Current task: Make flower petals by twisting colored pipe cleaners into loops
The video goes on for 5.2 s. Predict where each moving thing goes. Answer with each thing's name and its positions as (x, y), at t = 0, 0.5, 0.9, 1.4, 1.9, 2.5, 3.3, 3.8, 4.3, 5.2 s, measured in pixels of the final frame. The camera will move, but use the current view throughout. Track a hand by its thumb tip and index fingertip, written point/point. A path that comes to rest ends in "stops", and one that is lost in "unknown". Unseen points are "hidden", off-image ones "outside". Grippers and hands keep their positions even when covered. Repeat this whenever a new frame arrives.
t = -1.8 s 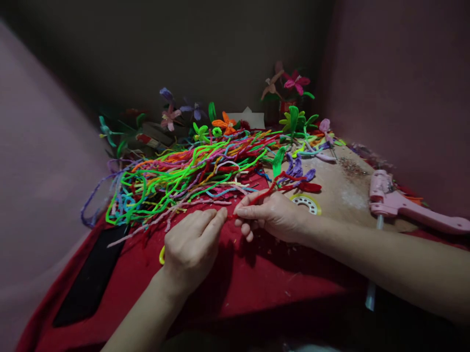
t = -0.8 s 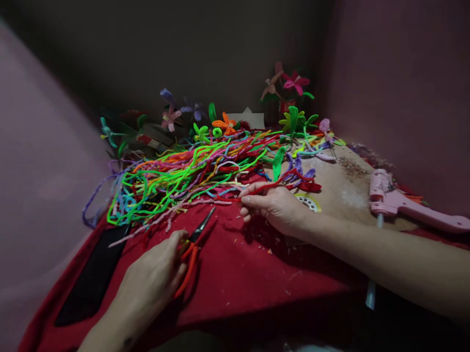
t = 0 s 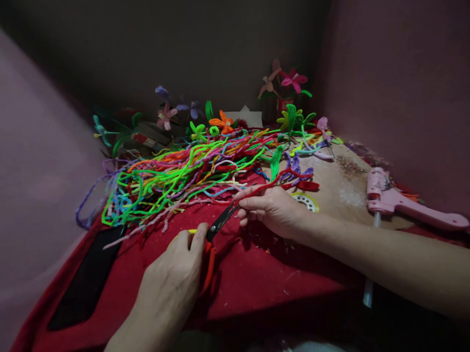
scissors with yellow and orange handles: (208, 239) (207, 239) (208, 240) (208, 241) (208, 241) (206, 241) (209, 242) (202, 233) (198, 227) (214, 215)
red pipe cleaner: (257, 191) (256, 191) (257, 191) (256, 192) (256, 193) (255, 193) (254, 195) (253, 196) (250, 195) (221, 187)
left hand: (186, 253)/(204, 228) (184, 253)/(202, 229) (184, 256)/(202, 230) (182, 259)/(202, 232) (186, 261)/(204, 233) (184, 258)/(203, 227) (190, 257)/(206, 228) (184, 250)/(199, 216) (196, 230)/(200, 215) (158, 192)/(170, 196)
right hand: (238, 204)/(237, 199) (239, 205)/(236, 201) (238, 205)/(236, 201) (236, 206)/(237, 205) (237, 207)/(237, 207) (236, 208)/(235, 208) (236, 214)/(238, 219) (236, 209)/(237, 209) (237, 203)/(237, 205) (251, 170)/(244, 182)

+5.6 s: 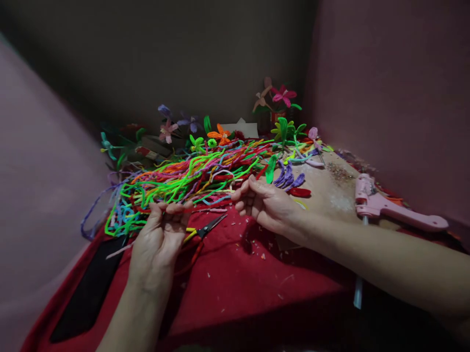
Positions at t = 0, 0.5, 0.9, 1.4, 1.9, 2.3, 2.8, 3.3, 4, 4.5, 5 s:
red pipe cleaner: (214, 194) (228, 178) (228, 189) (219, 195) (219, 202) (221, 200) (215, 213) (219, 193) (224, 194) (220, 198) (227, 193)
left hand: (154, 204)/(163, 206) (207, 178)/(214, 180) (234, 189)/(228, 194) (208, 184)/(200, 189) (197, 182)/(194, 190) (195, 181)/(196, 189) (191, 179)/(190, 191) (232, 197)/(235, 197) (237, 204)/(237, 194) (217, 198)/(206, 182) (212, 185)/(219, 187)
right hand: (248, 177)/(243, 192) (236, 194)/(223, 202) (231, 206)/(236, 220) (228, 219)/(232, 229) (228, 224)/(236, 225) (234, 212)/(237, 214) (230, 225)/(239, 221) (233, 212)/(240, 207) (234, 209)/(236, 219) (231, 217)/(235, 225) (234, 206)/(236, 214)

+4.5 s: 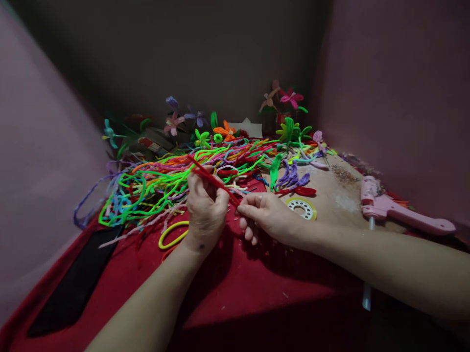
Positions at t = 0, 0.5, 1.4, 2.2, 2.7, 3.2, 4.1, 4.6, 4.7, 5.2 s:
red pipe cleaner: (226, 190) (233, 184) (230, 190) (231, 188) (232, 190) (234, 192) stops
left hand: (223, 190)/(212, 172) (218, 175)/(226, 179) (234, 185)/(225, 197) (241, 189)/(237, 194) (241, 190)/(235, 196) (244, 192)/(241, 195) (243, 193)/(240, 193) (241, 192)/(237, 195) (241, 192)/(237, 194) (242, 191)/(239, 198)
right hand: (235, 210)/(241, 217) (240, 199)/(242, 206) (237, 206)/(237, 210) (238, 203)/(236, 210) (238, 203)/(240, 212) (243, 203)/(239, 204) (241, 205)/(241, 210) (241, 204)/(239, 210) (241, 205)/(239, 210) (243, 199)/(241, 203)

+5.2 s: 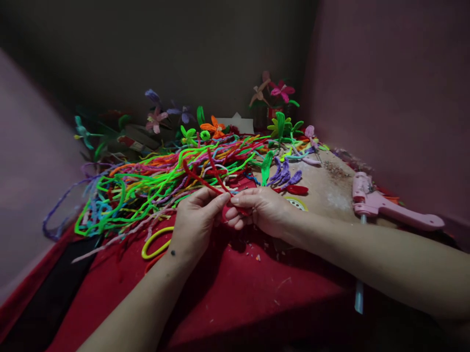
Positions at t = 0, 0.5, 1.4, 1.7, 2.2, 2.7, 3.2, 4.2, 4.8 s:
red pipe cleaner: (224, 193) (234, 195) (221, 204) (225, 202) (225, 196) (217, 195) (218, 197) (223, 204) (227, 204)
left hand: (230, 195)/(227, 202) (227, 210)/(225, 210) (229, 213)/(221, 227) (223, 202)/(223, 197) (231, 208)/(228, 217) (222, 198)/(221, 207) (221, 198)/(215, 209) (225, 210)/(221, 223) (225, 200)/(227, 205)
right hand: (232, 202)/(229, 207) (231, 213)/(236, 217) (236, 218)/(238, 228) (233, 202)/(233, 213) (234, 212)/(234, 221) (223, 210)/(231, 222) (225, 210)/(221, 209) (227, 207)/(221, 209) (228, 210)/(230, 218)

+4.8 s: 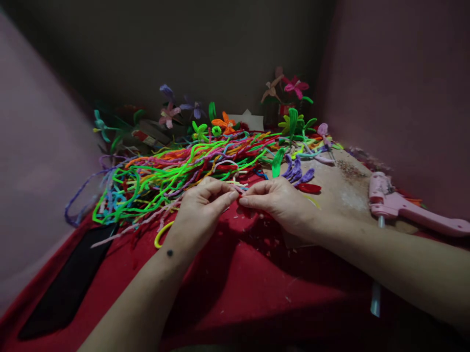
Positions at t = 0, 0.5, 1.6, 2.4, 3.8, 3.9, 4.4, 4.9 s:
red pipe cleaner: (239, 198) (238, 199) (252, 199) (252, 197) stops
left hand: (238, 193)/(239, 199) (238, 191)/(239, 199) (253, 204)/(248, 210) (251, 199)/(249, 206) (251, 205)/(246, 209) (250, 207)/(245, 211) (252, 204)/(243, 207) (259, 214)/(252, 223)
right hand: (240, 203)/(243, 212) (237, 206)/(240, 210) (243, 189)/(250, 194) (245, 186)/(245, 187) (244, 198)/(246, 199) (244, 199)/(244, 199) (245, 198)/(247, 198) (249, 195)/(252, 194)

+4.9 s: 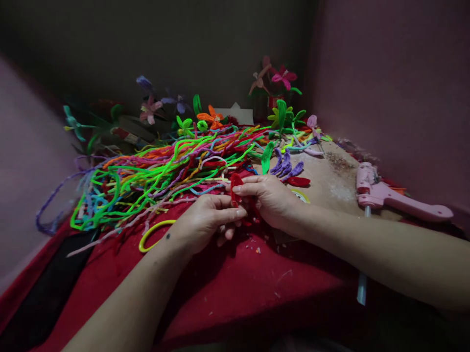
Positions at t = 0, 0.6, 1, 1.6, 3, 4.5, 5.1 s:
red pipe cleaner: (237, 192) (230, 186) (234, 188) (233, 190) (238, 183) (223, 178) (221, 186)
left hand: (246, 212)/(240, 221) (237, 194)/(227, 201) (239, 201)/(233, 207) (240, 201)/(223, 202) (238, 198)/(235, 206) (227, 193)/(225, 193) (225, 196)/(225, 190)
right hand: (235, 193)/(238, 191) (234, 194)/(237, 197) (231, 198)/(234, 197) (230, 201)/(237, 201) (234, 192)/(239, 195) (230, 190)/(231, 193) (231, 194)/(232, 200)

